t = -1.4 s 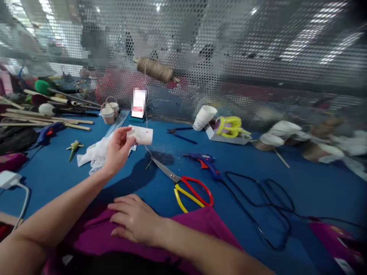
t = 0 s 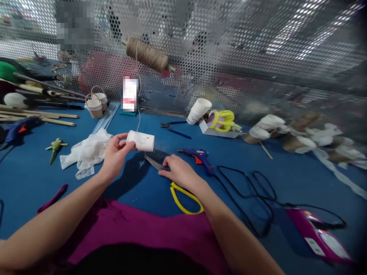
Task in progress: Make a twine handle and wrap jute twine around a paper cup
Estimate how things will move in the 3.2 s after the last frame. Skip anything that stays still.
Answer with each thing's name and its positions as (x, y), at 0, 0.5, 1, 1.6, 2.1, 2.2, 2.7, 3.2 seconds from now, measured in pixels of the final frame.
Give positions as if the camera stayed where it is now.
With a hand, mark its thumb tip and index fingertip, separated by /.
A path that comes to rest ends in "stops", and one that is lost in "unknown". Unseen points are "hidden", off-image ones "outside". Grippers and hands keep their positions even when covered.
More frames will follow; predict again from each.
white paper cup: (141, 141) (148, 152) (143, 146) (139, 143) (142, 141) (139, 141) (141, 145) (138, 154)
blue hot glue gun: (198, 156) (198, 156) (198, 156) (198, 156) (198, 156) (198, 156) (198, 153) (197, 126)
left hand: (134, 143)/(129, 137) (141, 155)/(134, 153) (137, 149)/(132, 149) (133, 145)/(127, 143) (138, 141)/(132, 141) (134, 142)/(129, 141) (138, 149)/(132, 143) (137, 143)/(132, 147)
right hand: (161, 171)/(164, 166) (168, 168)/(166, 167) (120, 236)/(117, 233) (161, 171)/(163, 169) (196, 153)/(199, 155) (201, 159)/(205, 162) (200, 157)/(203, 160) (191, 133)/(190, 140)

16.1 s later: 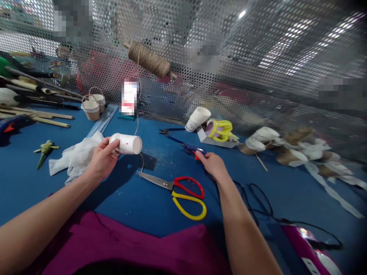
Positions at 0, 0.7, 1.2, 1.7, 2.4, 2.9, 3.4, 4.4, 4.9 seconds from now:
white paper cup: (126, 144) (127, 145) (131, 151) (146, 159) (144, 155) stops
scissors with red and yellow handles: (172, 186) (179, 184) (191, 187) stops
strand of jute twine: (138, 125) (138, 125) (142, 127) (152, 123) (156, 126) stops
left hand: (119, 140)/(117, 140) (120, 140)/(116, 140) (124, 143)/(122, 145) (149, 153)/(146, 153) (143, 150)/(148, 150) (145, 156)/(149, 150) (145, 160)/(149, 150) stops
right hand: (197, 152)/(200, 160) (170, 185)/(171, 181) (147, 165)/(143, 164) (160, 160)/(158, 163) (157, 162)/(152, 163) (157, 163)/(151, 163) (157, 163)/(152, 165) stops

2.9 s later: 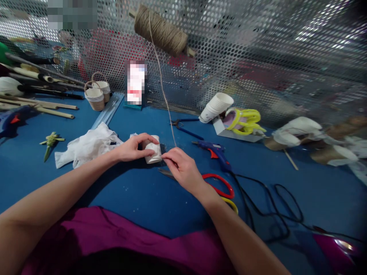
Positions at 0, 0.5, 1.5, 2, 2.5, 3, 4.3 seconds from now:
strand of jute twine: (170, 118) (170, 118) (170, 117) (170, 117) (171, 117) (173, 117) (154, 120)
left hand: (154, 151)/(158, 144) (153, 156)/(158, 144) (153, 157)/(158, 144) stops
right hand: (167, 159)/(160, 159) (167, 159)/(161, 161) (167, 158)/(161, 160) (167, 159)/(163, 161) (167, 160)/(163, 161) (168, 159)/(164, 162) (162, 163)/(162, 170)

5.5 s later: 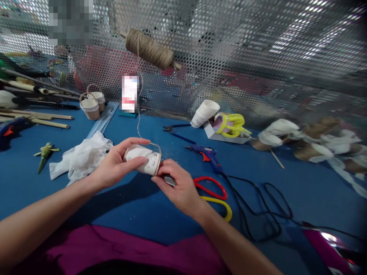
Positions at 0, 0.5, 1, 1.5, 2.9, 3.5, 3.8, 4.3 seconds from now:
white paper cup: (143, 160) (150, 174) (149, 174) (149, 175) (148, 172) (149, 176) (148, 179) (148, 164)
strand of jute twine: (138, 127) (146, 130) (148, 132) (149, 132) (137, 130) (141, 132) (143, 130) (136, 124)
left hand: (147, 159)/(148, 144) (151, 176)/(155, 162) (152, 176)/(155, 163) (149, 178)/(155, 166) (154, 171)/(160, 159) (153, 174)/(159, 169) (152, 177)/(160, 171) (147, 158)/(153, 157)
right hand: (155, 177)/(159, 179) (165, 163)/(164, 166) (163, 163)/(166, 168) (162, 164)/(164, 167) (159, 168)/(155, 166) (156, 168)/(157, 167) (154, 170)/(155, 169) (208, 158)/(215, 161)

